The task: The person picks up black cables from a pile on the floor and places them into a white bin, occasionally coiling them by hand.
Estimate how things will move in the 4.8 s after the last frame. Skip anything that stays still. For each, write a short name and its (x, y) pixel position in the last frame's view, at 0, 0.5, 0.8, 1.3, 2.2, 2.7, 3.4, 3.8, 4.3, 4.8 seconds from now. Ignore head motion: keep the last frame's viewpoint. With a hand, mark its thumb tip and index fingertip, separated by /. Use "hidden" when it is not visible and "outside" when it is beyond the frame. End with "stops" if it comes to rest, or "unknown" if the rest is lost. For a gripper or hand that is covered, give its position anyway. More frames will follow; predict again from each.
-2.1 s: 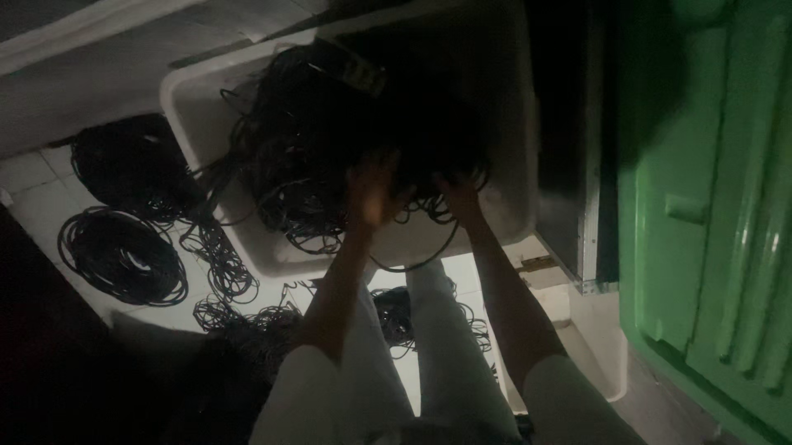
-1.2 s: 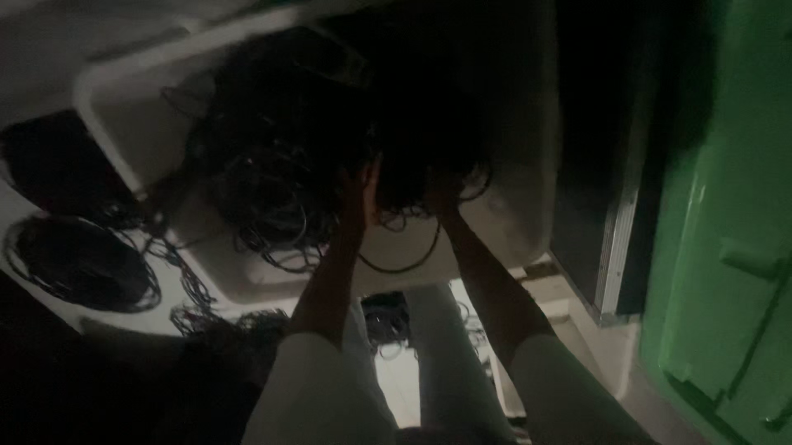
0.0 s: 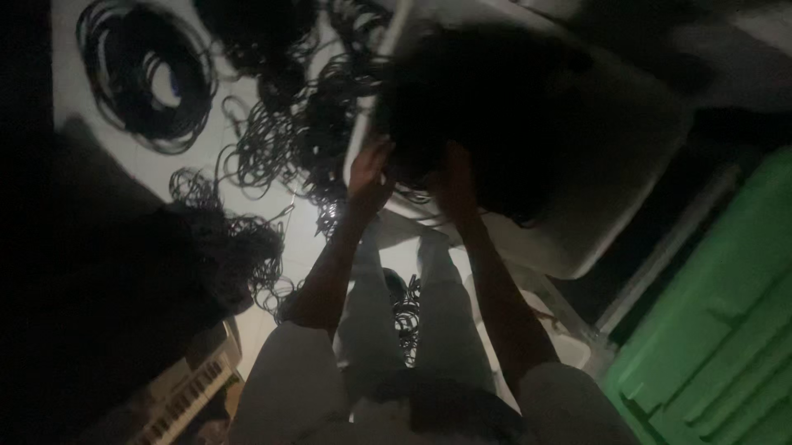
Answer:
black cable: hidden (345, 202) (367, 225) (392, 230) (382, 260) (384, 257) (355, 262) (308, 245) (338, 192) (305, 264)
left hand: (389, 168)/(392, 141) (345, 200)/(344, 187) (364, 221)/(361, 206) (374, 231)/(370, 211) (377, 272)/(370, 268) (376, 280)/(382, 263) (324, 297)/(321, 281) (290, 262)/(262, 214) (270, 248)/(282, 240) (295, 287)/(291, 253)
right hand: (437, 170)/(450, 145) (355, 204)/(354, 202) (369, 227)/(364, 214) (387, 238)/(398, 227) (384, 266)/(388, 258) (405, 264)/(404, 248) (405, 251)/(396, 219) (344, 256)/(341, 256) (421, 203)/(422, 186) (320, 261)/(316, 255)

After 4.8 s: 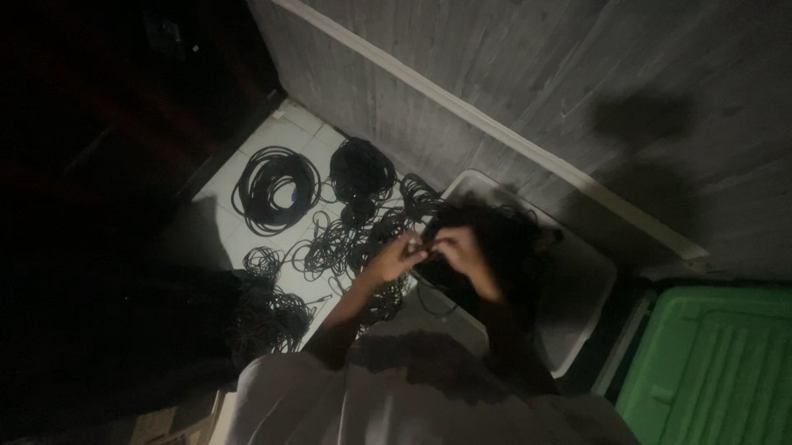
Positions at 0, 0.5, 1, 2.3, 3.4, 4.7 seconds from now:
black cable: (428, 247) (451, 241) (463, 216) (541, 314) (524, 287) (494, 283)
left hand: (420, 256)/(417, 246) (449, 242)/(442, 236) (416, 234)/(410, 239) (544, 317)/(551, 304) (516, 278)/(525, 263) (498, 289)/(511, 260)
right hand: (440, 243)/(437, 243) (454, 250)/(457, 229) (516, 226)/(506, 225) (558, 315)/(558, 304) (539, 285)/(557, 282) (490, 279)/(518, 270)

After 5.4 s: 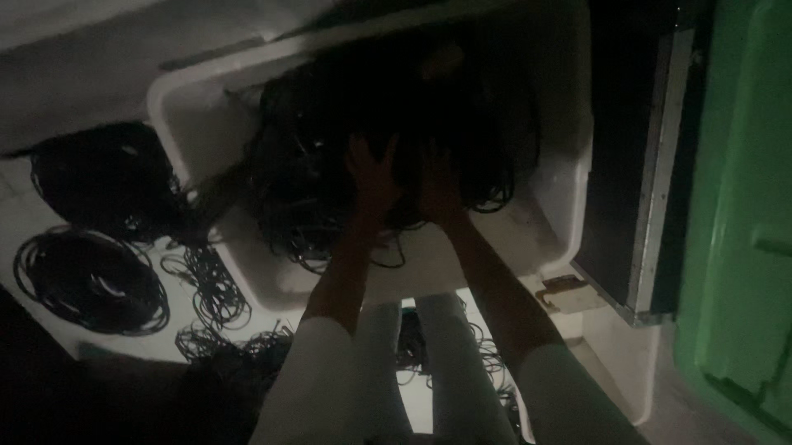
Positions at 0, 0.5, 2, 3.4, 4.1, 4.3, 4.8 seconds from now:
black cable: hidden hidden hidden (251, 306) (228, 352) (211, 372) outside
left hand: (413, 169)/(394, 132) (428, 219)/(392, 172) (256, 320)/(238, 300) (257, 304)/(250, 297) (226, 348)/(220, 349) (213, 373)/(210, 367) outside
right hand: (401, 183)/(423, 141) (420, 213)/(457, 175) (310, 298)/(316, 254) (256, 312)/(239, 298) (229, 365)/(226, 341) (204, 389)/(202, 367) outside

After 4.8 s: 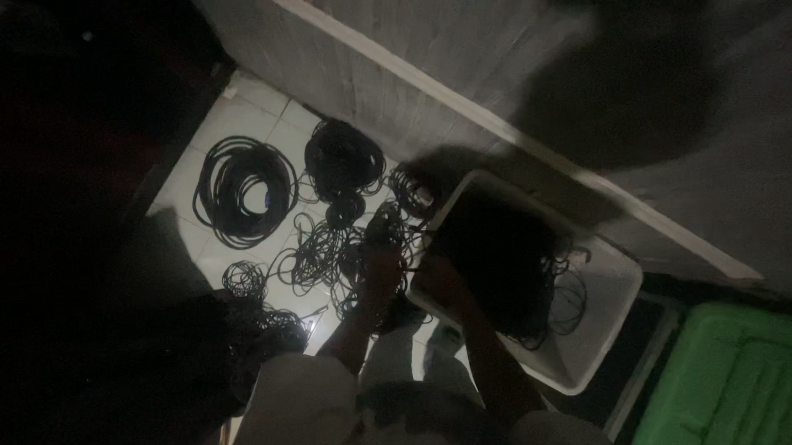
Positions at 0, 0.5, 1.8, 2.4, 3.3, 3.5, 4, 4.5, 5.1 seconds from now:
black cable: (407, 268) (410, 270) (389, 242) (370, 244) (366, 247) (367, 234) (336, 244) (328, 233) (334, 243)
left hand: (402, 268)/(402, 265) (405, 276)/(405, 260) (385, 246)/(385, 250) (363, 246)/(359, 255) (355, 264)/(358, 251) (362, 251)/(356, 247) (335, 229)/(333, 216) (328, 250)/(318, 242) (314, 236)/(307, 211)
right hand: (416, 280)/(417, 274) (418, 279)/(422, 276) (393, 232)/(393, 225) (378, 256)/(372, 236) (375, 250)/(374, 237) (370, 250)/(372, 235) (359, 263)/(356, 258) (363, 238)/(359, 233) (373, 252)/(371, 258)

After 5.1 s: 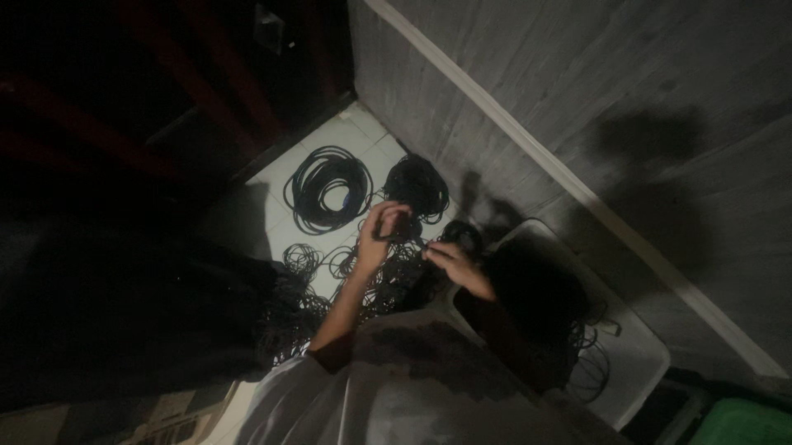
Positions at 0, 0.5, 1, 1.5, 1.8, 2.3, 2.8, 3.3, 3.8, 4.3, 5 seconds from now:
black cable: (403, 232) (418, 238) (421, 219) (430, 220) (458, 218) (455, 233) (488, 272) (533, 268) (522, 316) (508, 317) (511, 313)
left hand: (395, 218)/(396, 198) (424, 244)/(422, 223) (413, 209)/(408, 204) (394, 204)/(430, 214) (469, 264)/(474, 271) (436, 273)/(428, 277) (490, 277)/(484, 274) (543, 231)/(525, 248) (538, 299)/(533, 299) (506, 322)/(508, 313) (523, 304)/(530, 293)
right hand: (429, 253)/(425, 259) (437, 248)/(431, 257) (431, 236)/(433, 224) (451, 226)/(443, 228) (482, 226)/(475, 234) (483, 233)/(481, 216) (494, 257)/(488, 243) (543, 293)/(534, 279) (553, 313)/(540, 324) (533, 295)/(536, 301) (526, 306)/(540, 312)

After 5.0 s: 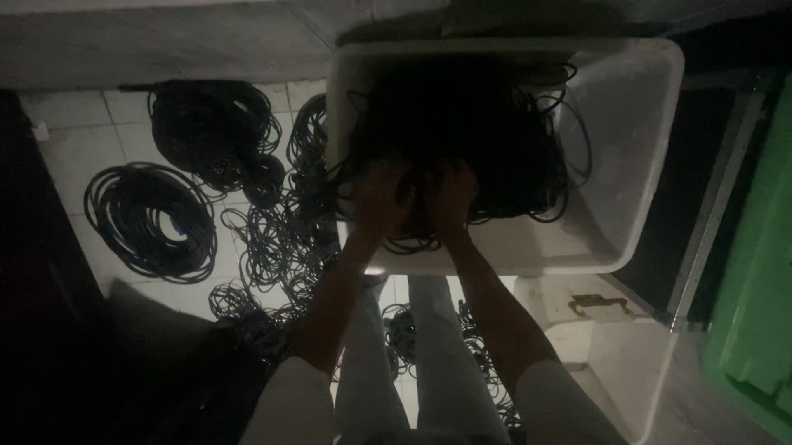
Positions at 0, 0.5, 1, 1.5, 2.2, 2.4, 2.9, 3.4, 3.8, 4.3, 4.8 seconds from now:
white plastic bin: (497, 158) (497, 158) (497, 158) (497, 158) (497, 158) (497, 158) (495, 161) (487, 175) (482, 204) stops
black cable: (415, 210) (412, 220) (414, 223) (424, 225) hidden hidden hidden hidden hidden hidden hidden
left hand: (414, 188)/(406, 162) (421, 206)/(401, 164) (418, 199)/(395, 160) (412, 194)/(393, 169) (448, 263)/(446, 248) (452, 268)/(442, 252) (463, 287)/(450, 269) (456, 296)/(444, 278) (443, 286)/(434, 265) (365, 261)/(358, 244) (294, 264)/(288, 249)
right hand: (427, 175)/(451, 158) (413, 185)/(458, 170) (412, 190)/(453, 171) (415, 176)/(452, 156) (469, 249)/(486, 230) (473, 262)/(479, 246) (462, 280)/(468, 261) (461, 292)/(463, 275) (459, 283)/(467, 259) (401, 249)/(403, 217) (288, 243)/(291, 220)

